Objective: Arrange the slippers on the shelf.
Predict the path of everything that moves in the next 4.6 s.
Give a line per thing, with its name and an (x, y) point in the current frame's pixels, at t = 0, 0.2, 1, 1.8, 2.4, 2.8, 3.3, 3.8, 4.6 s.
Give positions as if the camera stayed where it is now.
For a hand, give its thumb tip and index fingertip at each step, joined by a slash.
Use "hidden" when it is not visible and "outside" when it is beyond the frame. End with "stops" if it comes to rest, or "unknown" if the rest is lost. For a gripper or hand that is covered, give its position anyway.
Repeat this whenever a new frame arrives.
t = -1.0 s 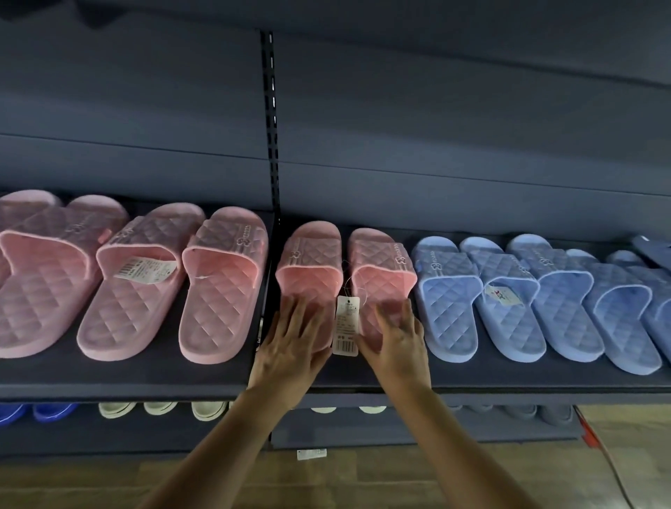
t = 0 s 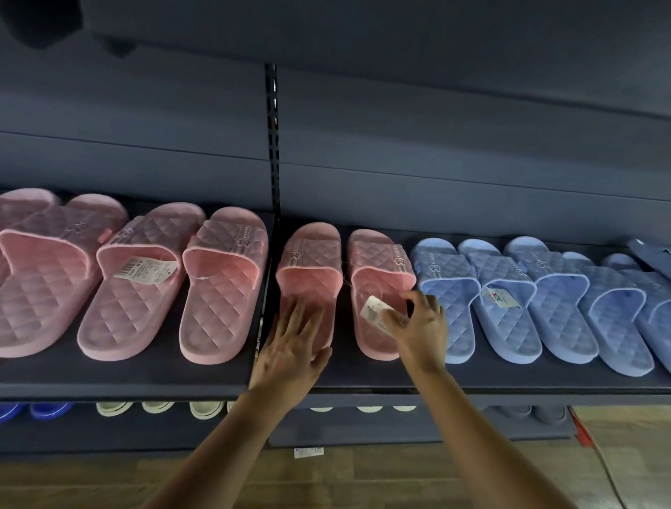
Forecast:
pink quilted slipper with tag: (380, 289) (379, 290) (375, 291) (366, 284) stops
blue quilted slipper: (446, 294) (446, 294) (446, 294) (446, 294) (432, 288) stops
blue quilted slipper with tag: (502, 300) (502, 300) (502, 300) (502, 300) (499, 286) (489, 286) (490, 288) (489, 293) (489, 293)
blue quilted slipper: (554, 298) (554, 298) (554, 298) (554, 298) (554, 298) (554, 298) (554, 298) (554, 298) (540, 292)
blue quilted slipper: (610, 313) (610, 313) (610, 313) (610, 313) (610, 313) (610, 313) (610, 313) (610, 313) (598, 291)
left hand: (328, 352)/(319, 308) (329, 345)/(318, 304) (337, 340)/(320, 300) (475, 353)/(462, 305) (464, 351)/(447, 320) (458, 345)/(443, 314) (465, 337)/(456, 295) (585, 341)/(574, 299) (589, 356)/(544, 329)
right hand: (386, 310)/(401, 297) (369, 322)/(388, 296) (370, 329)/(388, 297) (516, 348)/(521, 309) (487, 332)/(488, 297) (474, 331)/(479, 294) (484, 332)/(486, 296) (608, 355)/(613, 319) (588, 335)/(583, 301)

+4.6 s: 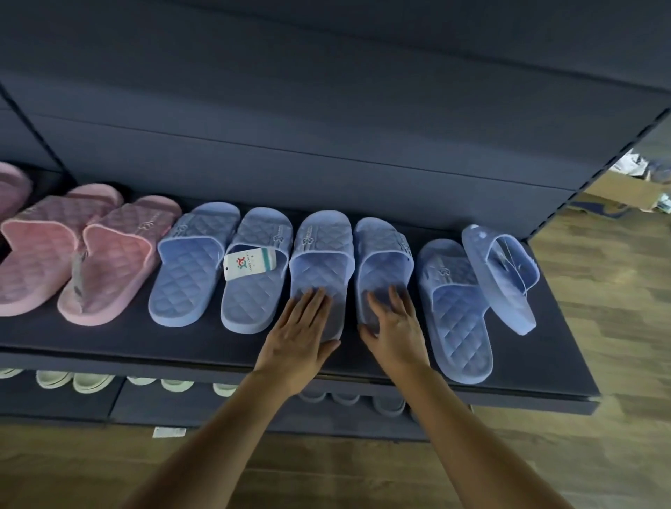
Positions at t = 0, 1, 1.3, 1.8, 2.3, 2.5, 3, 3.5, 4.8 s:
blue quilted slipper: (454, 307) (454, 307) (454, 307) (454, 307) (454, 307) (454, 307) (454, 307) (460, 306) (440, 286)
blue quilted slipper: (500, 275) (500, 275) (500, 275) (519, 264) (575, 276) (537, 276) (510, 280) (548, 297) (496, 287)
left hand: (337, 339)/(320, 310) (408, 351)/(393, 298) (470, 332)/(463, 285) (471, 335)/(457, 290) (530, 286)/(519, 287) (553, 265)/(554, 275) (539, 270)/(529, 265) (497, 286)/(483, 269) (483, 344)/(457, 287)
right hand: (358, 319)/(367, 283) (473, 352)/(474, 328) (522, 323)/(544, 293) (528, 304)/(543, 272) (660, 321)/(636, 300) outside/(591, 317) (565, 325)/(551, 305) (571, 332)/(558, 329) (485, 334)/(505, 296)

